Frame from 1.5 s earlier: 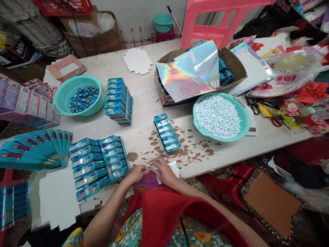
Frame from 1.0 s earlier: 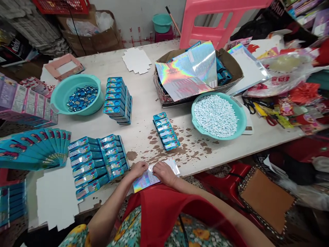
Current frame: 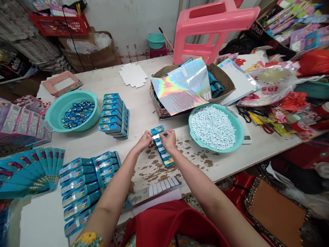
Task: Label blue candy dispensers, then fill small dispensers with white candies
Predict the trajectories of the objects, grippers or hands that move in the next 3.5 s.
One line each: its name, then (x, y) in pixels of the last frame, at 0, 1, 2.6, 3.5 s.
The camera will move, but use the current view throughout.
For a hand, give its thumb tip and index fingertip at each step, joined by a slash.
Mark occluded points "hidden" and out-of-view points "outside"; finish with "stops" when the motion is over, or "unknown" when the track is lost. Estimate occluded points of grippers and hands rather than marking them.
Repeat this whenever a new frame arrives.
small holographic label: hidden hidden (149, 174) (155, 129)
left hand: (153, 138)/(153, 135) (143, 192)/(145, 193) (146, 174)/(146, 173) (150, 132)/(151, 129)
right hand: (161, 134)/(162, 135) (154, 189)/(150, 181) (151, 175)/(152, 176) (158, 128)/(160, 126)

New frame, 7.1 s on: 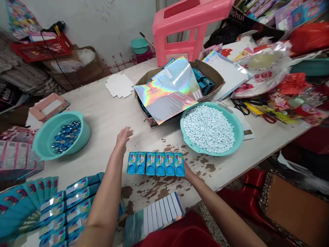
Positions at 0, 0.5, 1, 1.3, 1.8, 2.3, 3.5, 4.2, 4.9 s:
holographic sticker sheet: (154, 218) (154, 218) (154, 218) (161, 221) (168, 211) (168, 219) (169, 226) (168, 218) (170, 235)
stack of blue candy dispensers: hidden (162, 164) (170, 161) (169, 159) (169, 159) (169, 159) (166, 162) stops
left hand: (127, 128)/(131, 129) (137, 143)/(149, 144) (143, 165)/(145, 161) (146, 242)/(142, 242) (149, 221)/(145, 225) (152, 215)/(152, 218) (160, 175)/(160, 170) (152, 211)/(151, 205) (163, 229)/(166, 216)

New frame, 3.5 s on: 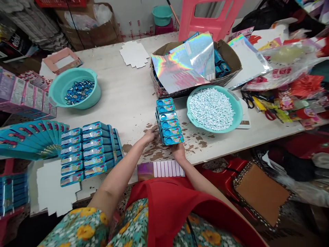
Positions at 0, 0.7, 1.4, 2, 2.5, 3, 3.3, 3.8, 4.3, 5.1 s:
small holographic label: hidden hidden (166, 154) (169, 141) (172, 139) hidden hidden hidden hidden hidden
small holographic label: hidden hidden hidden hidden hidden hidden hidden hidden (165, 148) (169, 131)
left hand: (161, 135)/(161, 132) (148, 161)/(148, 158) (161, 156)/(163, 154) (164, 142)/(166, 151) (161, 142)/(160, 146) (147, 165)/(147, 162) (145, 163)/(144, 165) (143, 162)/(144, 163) (164, 148)/(164, 153) (164, 134)/(159, 133)

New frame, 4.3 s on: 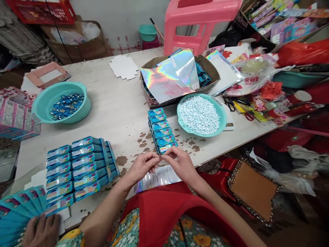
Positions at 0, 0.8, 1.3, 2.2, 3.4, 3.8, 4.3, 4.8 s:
small holographic label: (160, 157) (162, 139) hidden hidden hidden hidden hidden hidden
left hand: (159, 158)/(159, 162) (158, 143)/(153, 141) (136, 174)/(135, 179) (159, 158)/(159, 164) (146, 148)/(144, 147) (138, 176)/(134, 180) (136, 173)/(134, 178) (136, 172)/(134, 176)
right hand: (163, 155)/(164, 158) (170, 135)/(173, 134) (143, 179)/(139, 170) (163, 151)/(164, 155) (173, 131)/(174, 128) (139, 182)/(136, 173) (140, 186)/(134, 174) (139, 182)/(138, 181)

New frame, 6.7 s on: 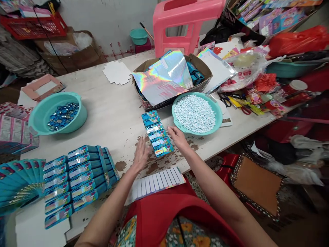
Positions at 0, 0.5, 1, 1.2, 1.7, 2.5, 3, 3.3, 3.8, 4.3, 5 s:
holographic sticker sheet: (156, 183) (167, 185) (241, 210) (256, 228) (253, 235) outside outside outside outside (162, 209) (152, 192)
right hand: (170, 132)/(168, 132) (184, 172)/(183, 174) (267, 246)/(255, 237) outside (264, 223)/(254, 218) outside/(260, 222) outside outside/(261, 242) (226, 223)/(217, 218) (178, 184)/(175, 185) (171, 176)/(168, 177)

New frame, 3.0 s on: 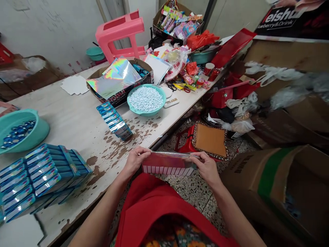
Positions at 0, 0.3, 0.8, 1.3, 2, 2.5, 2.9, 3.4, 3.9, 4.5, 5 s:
holographic sticker sheet: (169, 163) (172, 163) (146, 172) (117, 165) (115, 163) (115, 167) (116, 169) (117, 167) (117, 164) (120, 167) (119, 167)
left hand: (150, 153)/(151, 153) (163, 158)/(165, 160) (128, 170)/(129, 172) (98, 170)/(100, 172) (125, 177)/(128, 176) (107, 191)/(107, 189) (114, 190)/(115, 184) (107, 186)/(107, 179) (107, 186)/(106, 178) (112, 189)/(113, 191) (111, 190)/(114, 188)
right hand: (191, 157)/(190, 155) (178, 158)/(177, 154) (164, 157)/(160, 158) (133, 149)/(133, 151) (132, 148)/(130, 150) (133, 150)/(132, 152) (133, 147)/(134, 151) (138, 148)/(139, 151) (140, 149)/(140, 151) (141, 146)/(141, 148) (137, 148)/(137, 151)

